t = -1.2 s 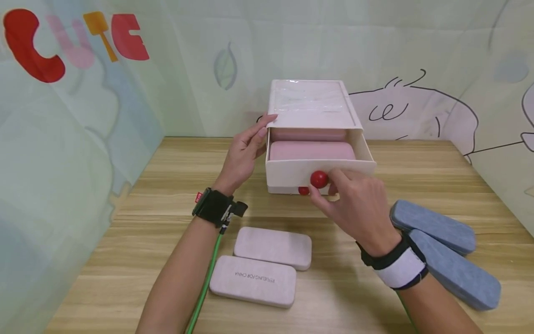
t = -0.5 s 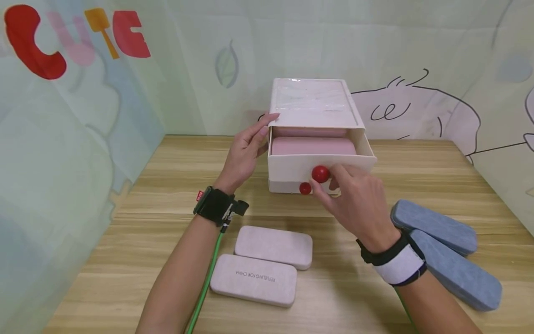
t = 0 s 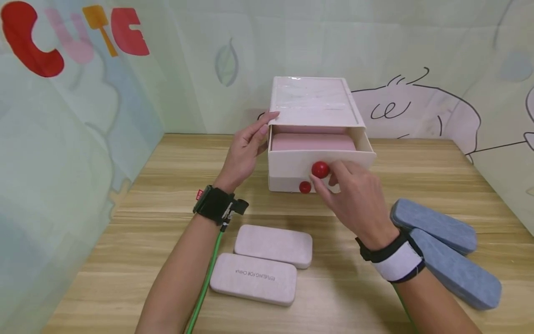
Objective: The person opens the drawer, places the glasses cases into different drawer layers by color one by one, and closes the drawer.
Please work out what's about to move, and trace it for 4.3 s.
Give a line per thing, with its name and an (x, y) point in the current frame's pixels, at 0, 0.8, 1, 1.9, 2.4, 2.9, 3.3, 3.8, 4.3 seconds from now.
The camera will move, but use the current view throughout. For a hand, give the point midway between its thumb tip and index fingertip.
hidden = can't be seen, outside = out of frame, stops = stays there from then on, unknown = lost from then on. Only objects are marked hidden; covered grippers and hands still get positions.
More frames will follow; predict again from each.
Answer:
white drawer with red knob: (320, 160) (320, 156) (320, 155) (319, 148) (319, 145) (318, 142) (318, 139) stops
right hand: (310, 179) (308, 175) (308, 174) (306, 164) (306, 161) (305, 156) (304, 152) (305, 151) unknown

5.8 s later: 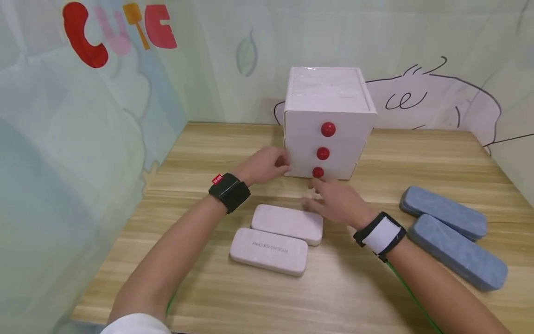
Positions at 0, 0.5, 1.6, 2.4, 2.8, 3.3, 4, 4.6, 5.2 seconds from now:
white drawer with red knob: (325, 151) (324, 150) (323, 153) (324, 159) (325, 160) (324, 162) stops
left hand: (279, 169) (275, 154) (272, 154) (274, 153) stops
right hand: (295, 194) (312, 162) (313, 162) (315, 172) (315, 177) (314, 182) stops

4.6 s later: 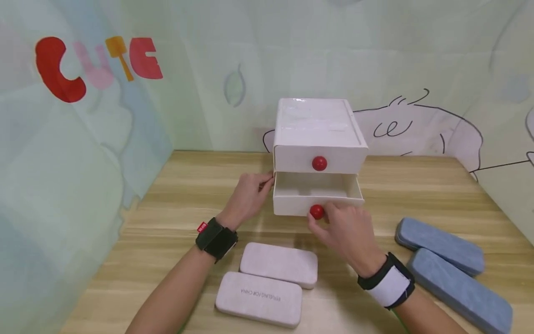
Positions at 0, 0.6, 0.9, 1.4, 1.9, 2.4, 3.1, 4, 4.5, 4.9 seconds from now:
white drawer with red knob: (317, 196) (317, 196) (316, 198) (318, 200) (319, 203) (320, 206) (321, 209) stops
plain white glasses case: (279, 264) (279, 264) (279, 264) (279, 264) (279, 264) (279, 264) (279, 264) (280, 263) (275, 261) (268, 258)
left hand: (267, 179) (267, 180) (266, 178) (267, 181) (267, 183) (267, 183) (267, 186) (260, 252) stops
right hand: (309, 218) (308, 218) (308, 223) (310, 230) (312, 233) (315, 238) (316, 244) stops

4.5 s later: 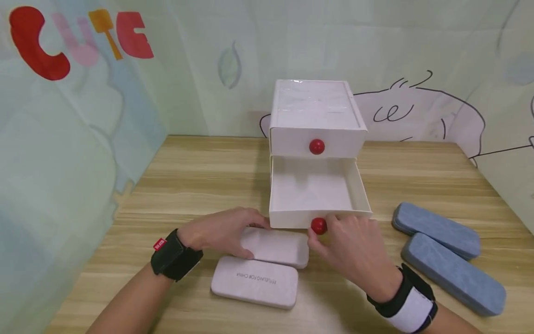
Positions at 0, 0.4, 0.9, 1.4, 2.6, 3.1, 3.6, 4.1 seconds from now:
plain white glasses case: (270, 247) (263, 244) (258, 239) (239, 222) (267, 173) (314, 178) (316, 183) (314, 183)
left hand: (252, 242) (252, 240) (250, 237) (227, 221) (248, 183) (288, 186) (298, 191) (300, 186)

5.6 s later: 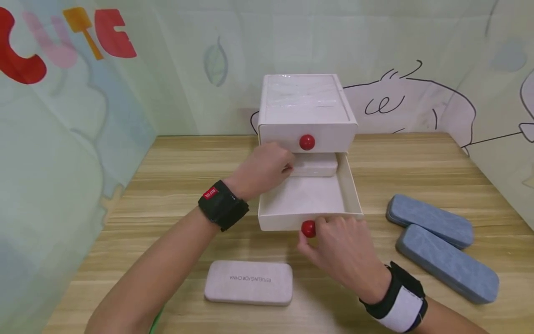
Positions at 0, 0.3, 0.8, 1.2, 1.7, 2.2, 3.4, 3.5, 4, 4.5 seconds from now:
white drawer with red knob: (309, 198) (309, 197) (309, 197) (309, 197) (309, 197) (309, 197) (309, 196) (309, 196) (330, 196) (310, 207)
white glasses case with printed text: (249, 282) (249, 282) (249, 282) (249, 282) (253, 282) (253, 282) (254, 246) (259, 241) (276, 202) (302, 182)
left hand: (281, 168) (268, 177) (246, 222) (247, 255) (243, 280) (241, 280) (240, 246) (242, 241) (257, 204) (284, 183)

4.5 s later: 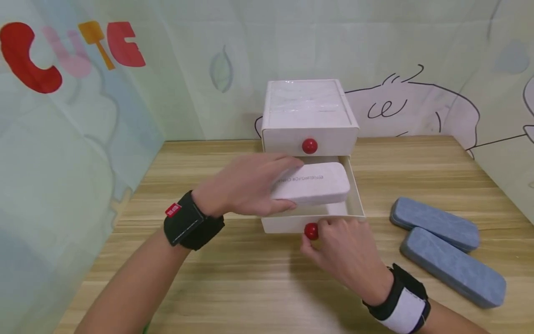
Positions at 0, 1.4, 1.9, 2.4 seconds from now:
white glasses case with printed text: (305, 185) (308, 197) stops
left hand: (288, 186) (298, 196) (254, 141) unknown

